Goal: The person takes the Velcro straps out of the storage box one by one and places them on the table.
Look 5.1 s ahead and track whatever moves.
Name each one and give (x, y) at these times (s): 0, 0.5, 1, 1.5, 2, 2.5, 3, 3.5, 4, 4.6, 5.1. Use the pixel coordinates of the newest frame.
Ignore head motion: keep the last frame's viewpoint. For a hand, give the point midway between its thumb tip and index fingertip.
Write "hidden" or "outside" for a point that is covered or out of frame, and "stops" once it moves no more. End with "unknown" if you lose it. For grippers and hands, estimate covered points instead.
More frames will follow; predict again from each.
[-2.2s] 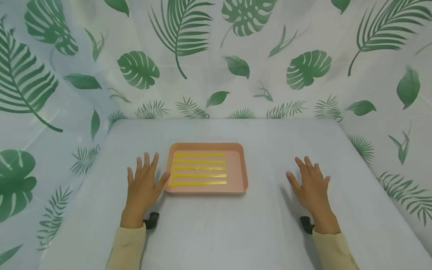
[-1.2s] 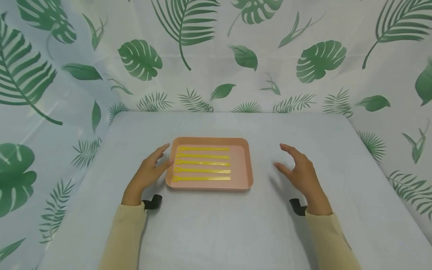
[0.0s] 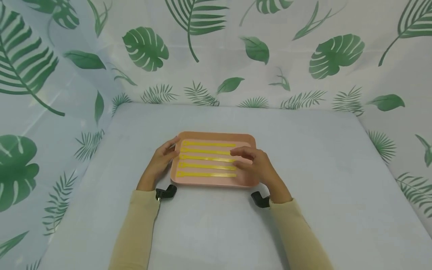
yellow Velcro strap: (207, 175) (207, 175) (205, 174) (205, 178) (211, 168) (230, 164) (244, 156) (263, 150) (271, 149) (269, 156) (268, 156)
right hand: (239, 158) (217, 171) (215, 176) (216, 178) (221, 168) (235, 159) (251, 152) (269, 148) (276, 145) (273, 151) (272, 153)

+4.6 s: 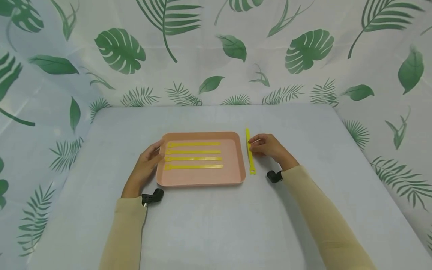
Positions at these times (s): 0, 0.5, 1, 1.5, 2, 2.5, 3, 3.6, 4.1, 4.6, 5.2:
yellow Velcro strap: (194, 167) (194, 167) (194, 167) (194, 167) (194, 167) (194, 167) (194, 167) (194, 167) (193, 167) (193, 168) (194, 157)
right hand: (256, 146) (256, 149) (257, 145) (253, 138) (239, 134) (221, 136) (207, 147) (202, 159) (202, 164) (203, 165) (205, 157)

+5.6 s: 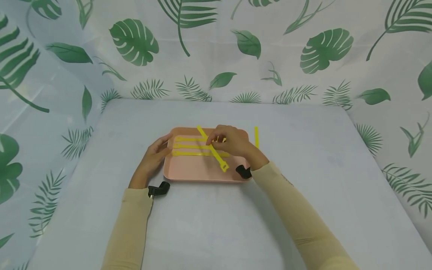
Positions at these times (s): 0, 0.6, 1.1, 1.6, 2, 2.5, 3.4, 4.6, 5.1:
yellow Velcro strap: (213, 149) (224, 133) (242, 128) (258, 133) (266, 139) (270, 148) (270, 151) stops
right hand: (218, 144) (232, 128) (250, 128) (266, 130) (273, 135) (275, 142) (277, 147) (268, 134) (259, 132)

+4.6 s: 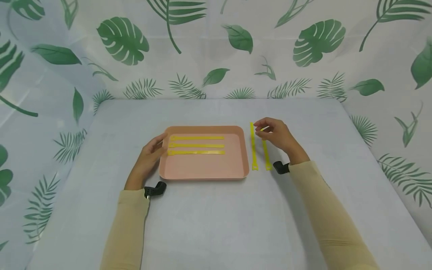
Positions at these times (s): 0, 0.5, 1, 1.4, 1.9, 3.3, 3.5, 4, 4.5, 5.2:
yellow Velcro strap: (196, 152) (196, 152) (196, 152) (196, 152) (196, 152) (196, 152) (196, 153) (199, 151) (206, 144) (220, 141)
right hand: (262, 130) (254, 128) (243, 126) (234, 128) (222, 133) (207, 151) (208, 152) (210, 149) (214, 140) (226, 136)

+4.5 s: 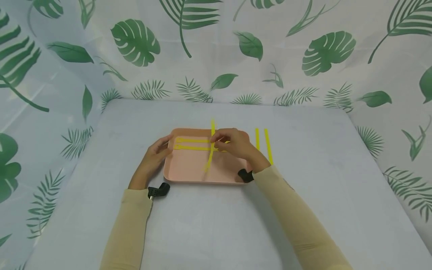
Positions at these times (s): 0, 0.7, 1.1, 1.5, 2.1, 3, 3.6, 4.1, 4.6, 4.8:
yellow Velcro strap: (212, 148) (226, 145) (239, 144) (250, 141) (267, 143) (282, 146) (283, 152) stops
right hand: (221, 144) (233, 140) (245, 137) (258, 137) (274, 137) (288, 141) (289, 147) (288, 150) (290, 148) (291, 146)

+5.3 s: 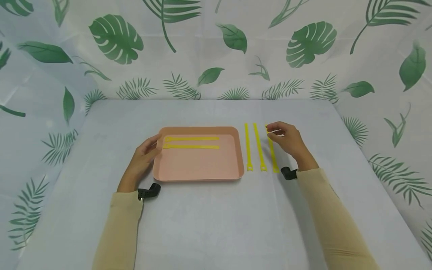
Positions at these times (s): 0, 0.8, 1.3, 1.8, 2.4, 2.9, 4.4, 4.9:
yellow Velcro strap: (192, 147) (192, 147) (192, 147) (192, 147) (192, 147) (192, 147) (194, 145) (202, 137)
right hand: (274, 132) (255, 118) (243, 119) (230, 121) (217, 129) (207, 134) (205, 144) (208, 139)

